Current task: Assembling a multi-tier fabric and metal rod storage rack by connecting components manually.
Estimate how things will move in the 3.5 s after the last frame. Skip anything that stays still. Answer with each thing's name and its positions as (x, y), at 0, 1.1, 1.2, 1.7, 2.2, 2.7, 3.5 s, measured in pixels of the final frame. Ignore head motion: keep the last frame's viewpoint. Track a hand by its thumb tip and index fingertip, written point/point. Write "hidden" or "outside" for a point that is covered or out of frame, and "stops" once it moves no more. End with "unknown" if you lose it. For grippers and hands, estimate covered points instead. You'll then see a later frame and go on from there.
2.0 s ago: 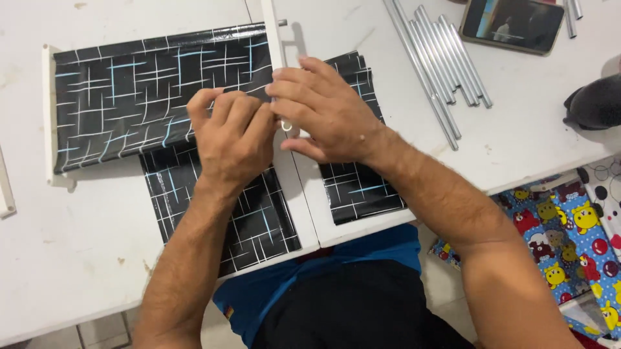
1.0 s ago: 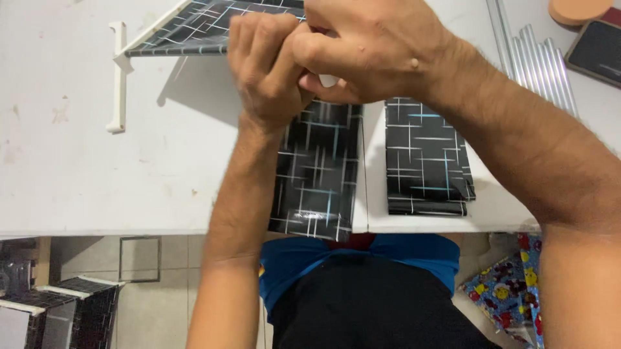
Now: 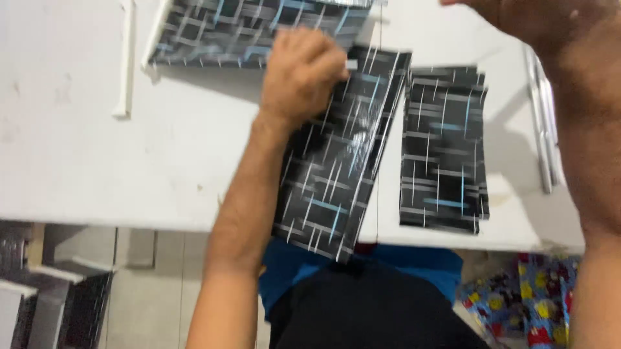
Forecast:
black patterned fabric panel: (247, 27) (257, 23) (259, 21) (256, 23) (257, 24) (254, 18) (293, 55)
white plastic side bracket: (156, 29) (160, 14) (162, 14) (160, 17) (161, 19) (160, 17) (189, 35)
long metal rod: (252, 64) (260, 74) (261, 75) (262, 76) (263, 77) (265, 75) (287, 93)
long metal rod: hidden outside outside outside outside outside (308, 4)
left hand: (348, 70)/(334, 71) (362, 85)/(358, 80) (362, 88)/(353, 85) (363, 89)/(353, 87) (365, 91)/(358, 87) (368, 88)/(360, 81) (211, 21)/(184, 4)
right hand: (474, 88)/(506, 66) outside outside outside outside outside (383, 81)/(356, 64)

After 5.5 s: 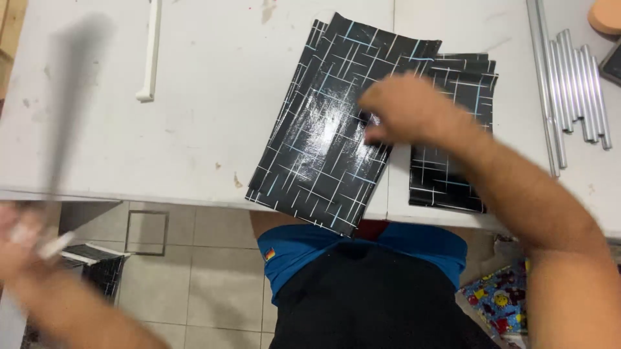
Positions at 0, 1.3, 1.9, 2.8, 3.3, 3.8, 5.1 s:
white plastic side bracket: (34, 238) (315, 1) (317, 1) outside outside outside outside
long metal rod: hidden (468, 106) (473, 127) (465, 129) (466, 139) (540, 93) (543, 61)
long metal rod: (66, 116) hidden hidden outside outside outside outside
left hand: (71, 209)/(46, 191) (316, 41)/(323, 49) (314, 47)/(326, 72) (319, 55)/(327, 78) (318, 56)/(327, 79) (274, 40)/(290, 62) (284, 39)/(298, 64)
right hand: (362, 138)/(363, 109) (487, 116)/(522, 130) (496, 149)/(520, 147) (504, 151)/(525, 161) (519, 164)/(528, 167) (543, 153)/(551, 149) outside

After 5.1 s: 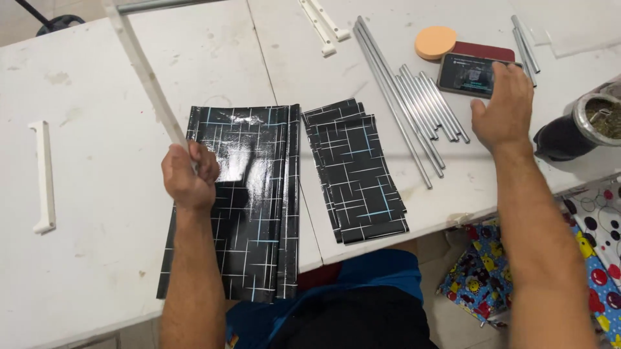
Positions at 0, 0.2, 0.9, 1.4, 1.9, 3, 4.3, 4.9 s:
white plastic side bracket: (148, 82) (152, 81) (156, 85) (158, 86) (160, 85) (162, 87) (106, 274) (76, 246)
long metal rod: (175, 3) (175, 6) hidden hidden hidden hidden (333, 250) (315, 245)
left hand: (175, 146)/(198, 160) (178, 147)/(201, 161) (178, 148)/(202, 161) (181, 148)/(204, 162) (182, 148)/(204, 161) (182, 147)/(204, 161) (151, 303)/(129, 215) (73, 337)/(121, 295)
right hand: (474, 101)/(496, 66) (477, 99)/(484, 75) (472, 98)/(495, 66) (470, 97)/(490, 65) (471, 96)/(487, 66) (481, 91)/(498, 73) (420, 215)/(415, 235) (425, 228)/(447, 219)

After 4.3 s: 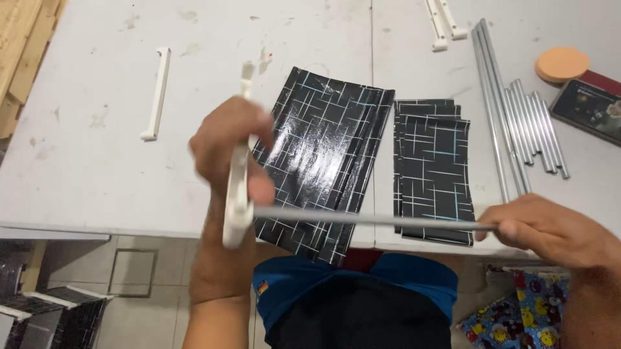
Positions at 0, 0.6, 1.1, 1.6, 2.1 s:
white plastic side bracket: (241, 160) (230, 127) (132, 79) (164, 150) (243, 199)
long metal rod: (408, 221) (398, 207) (324, 291) (509, 135) (496, 119)
left hand: (267, 196)/(267, 119) (221, 192)/(238, 185) (109, 254)/(100, 239) (190, 202)/(168, 209) (273, 210)/(267, 192)
right hand: (495, 224)/(478, 245) (503, 235)/(524, 237) (454, 289)/(463, 297) (516, 212)/(521, 201) (500, 182)/(521, 185)

